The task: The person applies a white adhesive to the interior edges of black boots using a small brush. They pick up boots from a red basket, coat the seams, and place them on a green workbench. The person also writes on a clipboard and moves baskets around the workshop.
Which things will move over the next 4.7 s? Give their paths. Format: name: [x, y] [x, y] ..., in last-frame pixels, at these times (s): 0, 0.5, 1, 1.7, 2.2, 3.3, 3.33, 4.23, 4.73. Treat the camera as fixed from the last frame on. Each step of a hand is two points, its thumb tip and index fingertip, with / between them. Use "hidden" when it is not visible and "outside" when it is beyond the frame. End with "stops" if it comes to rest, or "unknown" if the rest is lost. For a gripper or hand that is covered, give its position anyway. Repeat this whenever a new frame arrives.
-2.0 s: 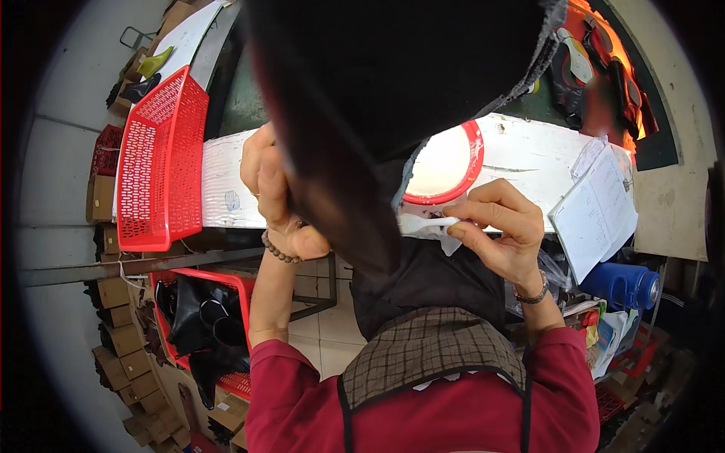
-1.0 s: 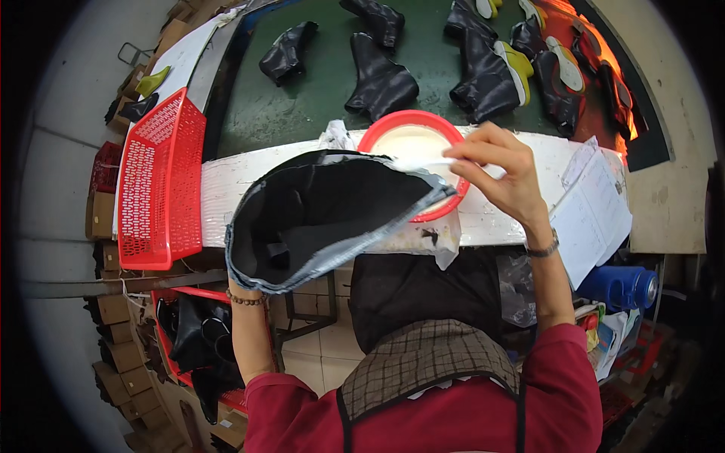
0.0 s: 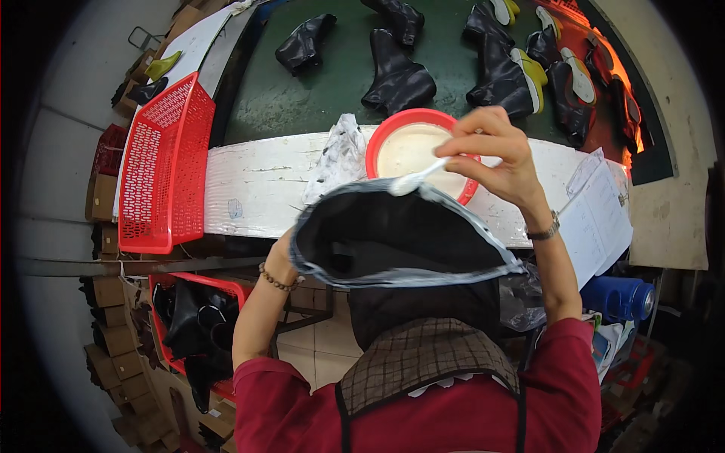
white and purple toothbrush: [439, 164] [513, 155] [515, 149] [507, 153] [504, 152] [474, 182] [475, 185] [441, 192] [479, 179]
black leather boot upper: [397, 236] [284, 128] [275, 82] [283, 89] stops
black leather boot upper: hidden hidden hidden [197, 322] [169, 314] [305, 165] [305, 163] [342, 197] [321, 183]
left hand: [347, 254]/[365, 206] [286, 185]/[278, 147] [293, 105]/[257, 101] [215, 323]/[199, 316] [127, 325]/[129, 332] [317, 157]/[274, 132] [315, 156]/[274, 131] [333, 182]/[327, 170] [332, 235]/[298, 171]
right hand: [449, 169]/[444, 151] [509, 161]/[505, 161] [513, 157]/[509, 155] [506, 158]/[504, 155] [505, 159]/[503, 156] [481, 188]/[483, 179] [483, 188]/[484, 179] [446, 196]/[446, 184] [484, 179]/[488, 173]

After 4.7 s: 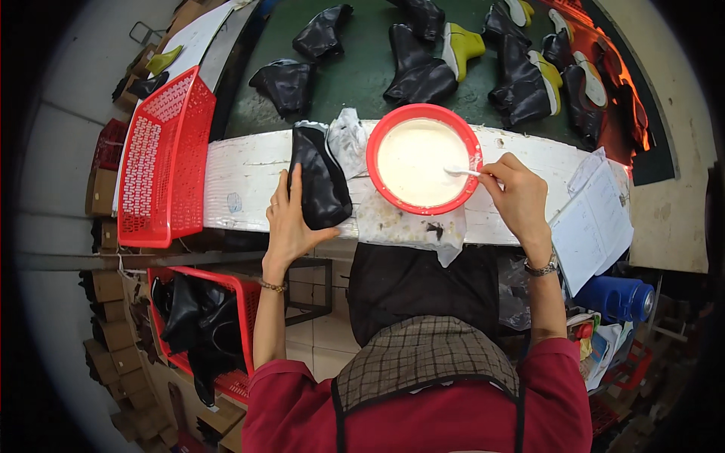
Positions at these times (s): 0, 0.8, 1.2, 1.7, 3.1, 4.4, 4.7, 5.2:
white and purple toothbrush: [478, 174] [465, 163] [457, 172] [457, 200] [465, 179] [467, 191] [504, 152] [504, 165]
black leather boot upper: [319, 178] [375, 177] [364, 151] [338, 116] [344, 211] [347, 206] [259, 111] [265, 29]
left hand: [330, 231]/[297, 166] [343, 246]/[351, 193] [343, 223]/[319, 159] [345, 184]/[281, 158] [292, 249]/[300, 208] [310, 248]/[316, 204] [260, 165]/[258, 144] [247, 50]/[243, 37]
right hand: [483, 174]/[486, 169] [471, 167]/[469, 159] [462, 177]/[463, 163] [462, 205]/[463, 187] [472, 185]/[469, 172] [470, 195]/[470, 183] [506, 163]/[500, 159] [504, 174]/[501, 173]

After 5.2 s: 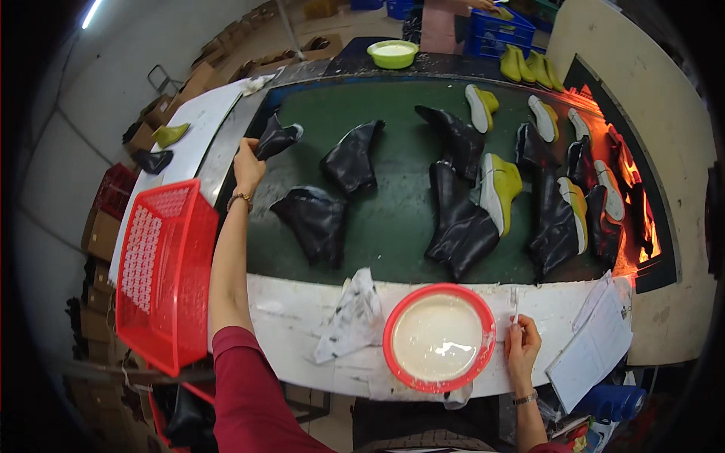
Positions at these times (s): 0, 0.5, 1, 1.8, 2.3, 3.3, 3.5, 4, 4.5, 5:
white and purple toothbrush: [514, 315] [513, 319] [512, 319] [519, 300] [520, 299] [482, 355] [490, 349] [470, 360] [448, 360] [492, 338]
black leather boot upper: [276, 137] [292, 135] [310, 142] stops
black leather boot upper: hidden hidden hidden hidden hidden [312, 332] [320, 355] [374, 401] [386, 417] [341, 336]
left hand: [255, 158]/[253, 142] [273, 155]/[271, 137] [353, 171]/[327, 125] [292, 347]/[272, 329] [198, 421]/[167, 399] [322, 334]/[290, 296] [311, 354]/[310, 334] [357, 394]/[359, 386] [373, 411]/[376, 396] [342, 364]/[315, 316]
right hand: [514, 325]/[511, 322] [512, 328]/[509, 325] [509, 328]/[506, 324] [521, 307]/[516, 298] [520, 310]/[515, 303] [490, 353]/[492, 344] [498, 356]/[500, 345] [475, 364]/[476, 357] [459, 361]/[457, 353] [494, 342]/[500, 336]

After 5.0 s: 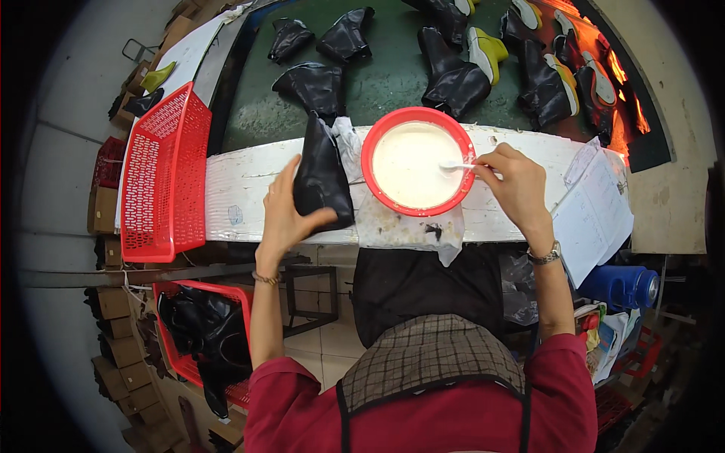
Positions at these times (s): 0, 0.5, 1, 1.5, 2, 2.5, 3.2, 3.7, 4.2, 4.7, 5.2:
white and purple toothbrush: [473, 166] [468, 164] [459, 129] [436, 212] [463, 141] [437, 209] [437, 154] [420, 154] [420, 164] [462, 170] [487, 173]
black leather boot upper: [323, 176] [319, 172] [386, 191] [360, 140] [371, 135] [360, 125] [351, 211] [388, 234] [416, 240] [274, 153] [245, 109]
left hand: [327, 211]/[296, 154] [304, 229]/[296, 176] [355, 251]/[353, 214] [355, 203]/[313, 156] [367, 200]/[310, 148] [347, 171]/[319, 136] [304, 239]/[301, 224] [337, 253]/[343, 225] [363, 266]/[384, 240] [271, 199]/[278, 193] [247, 123]/[246, 125]
right hand: [477, 170]/[482, 165] [476, 170]/[477, 163] [463, 136]/[465, 127] [440, 211]/[441, 199] [469, 150]/[470, 135] [444, 210]/[443, 202] [453, 156]/[449, 144] [436, 157]/[432, 147] [433, 167]/[428, 154] [511, 137]/[510, 148] [496, 163]/[490, 177]

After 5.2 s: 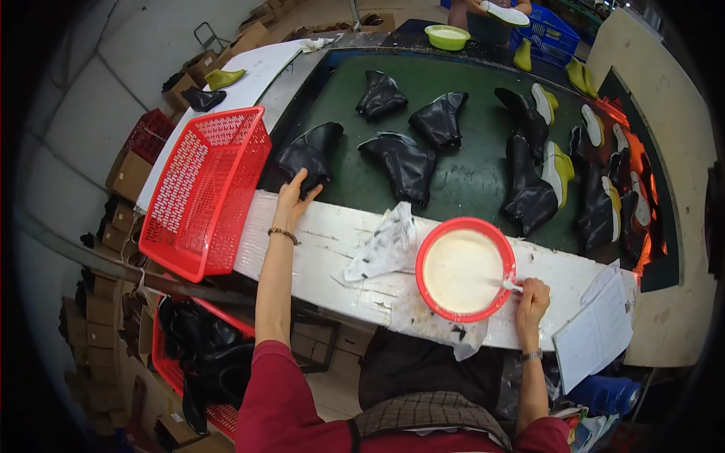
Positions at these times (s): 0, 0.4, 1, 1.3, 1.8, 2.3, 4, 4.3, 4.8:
white and purple toothbrush: [518, 288] [516, 300] [503, 297] [524, 286] stops
left hand: [306, 170]/[304, 171] [371, 128]/[379, 109] [368, 129]/[375, 121] [349, 193]/[351, 192] [343, 185]/[344, 183] [337, 198]/[342, 192] [198, 323]/[178, 314] [223, 318]/[185, 317] [218, 325]/[203, 315]
right hand: [529, 280]/[519, 290] [529, 287]/[518, 301] [526, 294]/[517, 291] [539, 282]/[549, 280] [565, 432]/[561, 432] [568, 427]/[574, 422] [579, 322]/[582, 326] [582, 325]/[585, 326] [581, 321]/[587, 321]

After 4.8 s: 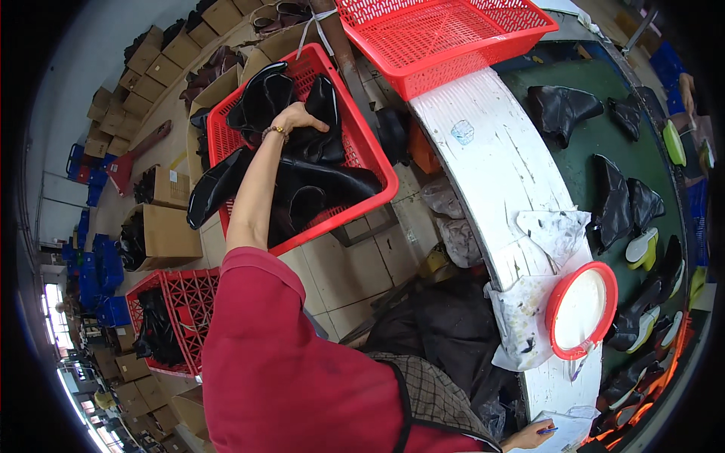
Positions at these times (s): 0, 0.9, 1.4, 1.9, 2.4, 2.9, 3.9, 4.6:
black leather boot upper: [321, 119] [286, 88] [301, 99] hidden hidden hidden hidden hidden
blue ballpoint pen: [546, 430] [549, 429] [547, 430] [527, 442] outside [543, 433] stops
left hand: [319, 129]/[309, 109] [284, 82]/[266, 68] [242, 166]/[237, 139] [448, 183]/[455, 173] [548, 206]/[548, 201] [510, 193]/[512, 186] [509, 196]/[513, 194] [511, 198]/[515, 195]
right hand: [552, 421]/[552, 426] [555, 419]/[554, 423] [552, 417]/[553, 420] [535, 430]/[531, 427] outside/[521, 446] [549, 450]/[546, 424] [552, 424]/[546, 424] [552, 423]/[546, 423]

